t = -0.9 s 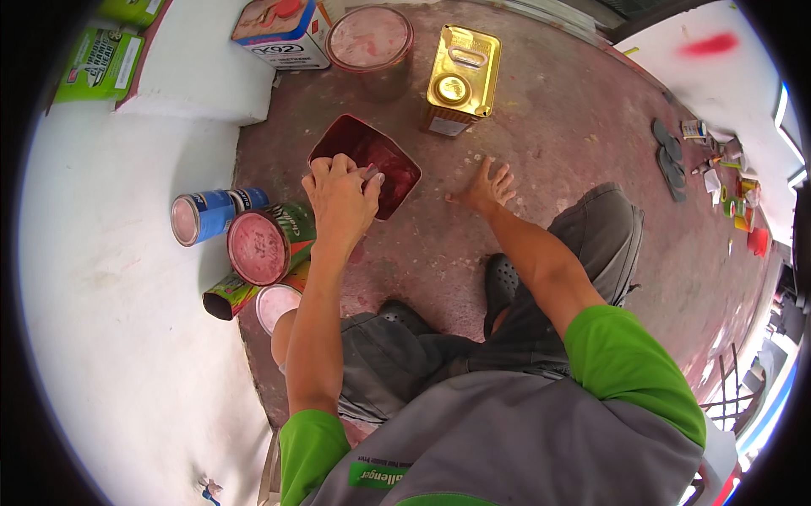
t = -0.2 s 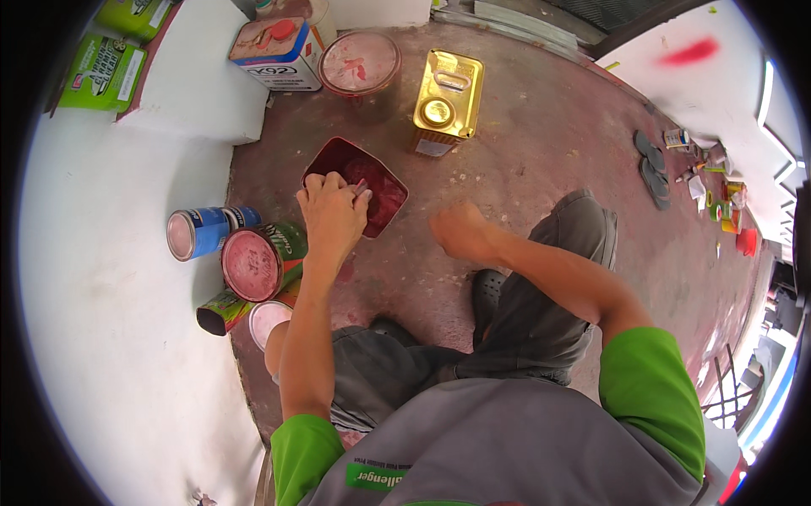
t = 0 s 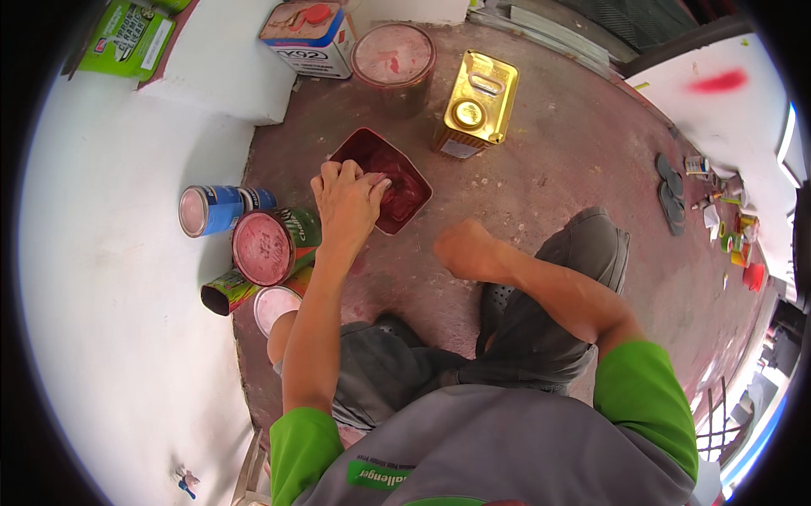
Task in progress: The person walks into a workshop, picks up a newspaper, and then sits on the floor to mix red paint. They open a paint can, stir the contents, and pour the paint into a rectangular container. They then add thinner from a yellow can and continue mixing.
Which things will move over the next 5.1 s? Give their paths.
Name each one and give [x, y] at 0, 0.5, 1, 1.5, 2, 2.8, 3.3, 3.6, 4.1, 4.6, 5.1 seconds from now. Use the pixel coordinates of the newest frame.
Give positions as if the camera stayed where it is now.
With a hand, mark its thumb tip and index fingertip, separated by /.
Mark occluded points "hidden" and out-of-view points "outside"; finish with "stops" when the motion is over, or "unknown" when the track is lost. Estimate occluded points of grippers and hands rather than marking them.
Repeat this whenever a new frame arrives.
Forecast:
paint-stained stirring stick: [376, 185] [378, 195] [367, 174] [383, 192] [342, 181] [340, 179] [349, 175] [367, 184] [376, 181] [371, 188] [359, 176]
left hand: [384, 185]/[374, 177] [386, 201]/[376, 193] [372, 174]/[361, 168] [391, 198]/[384, 192] [351, 183]/[339, 177] [345, 178]/[334, 175] [358, 173]/[347, 166] [367, 183]/[358, 179] [388, 185]/[376, 179] [380, 194]/[368, 189] [367, 176]/[356, 172]
right hand: [454, 259]/[454, 257] [433, 269]/[435, 267] [428, 260]/[426, 257] [413, 272]/[411, 266] [404, 257]/[405, 248] [402, 259]/[401, 250] [398, 263]/[397, 255] [408, 273]/[405, 266] [415, 259]/[416, 254] [421, 266]/[418, 260] [421, 273]/[419, 269]

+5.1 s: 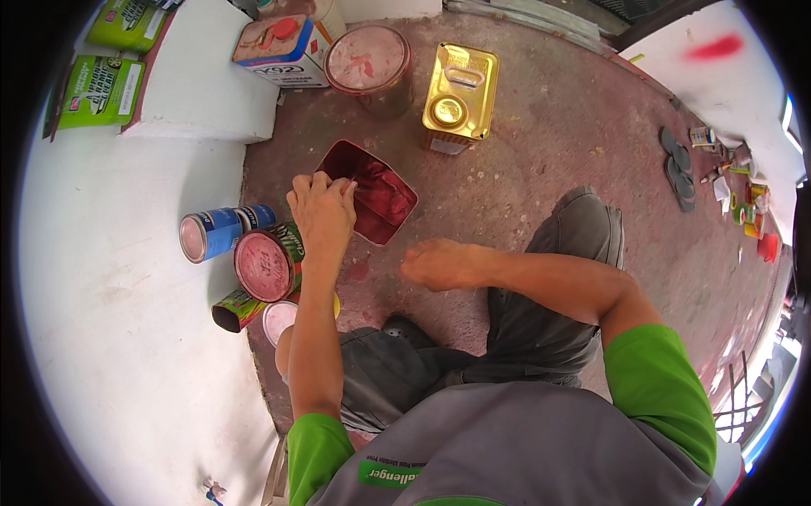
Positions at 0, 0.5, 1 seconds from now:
paint-stained stirring stick: [347, 186] [371, 196] [351, 190]
left hand: [355, 186]/[344, 183] [381, 199]/[371, 194] [362, 196]/[351, 198]

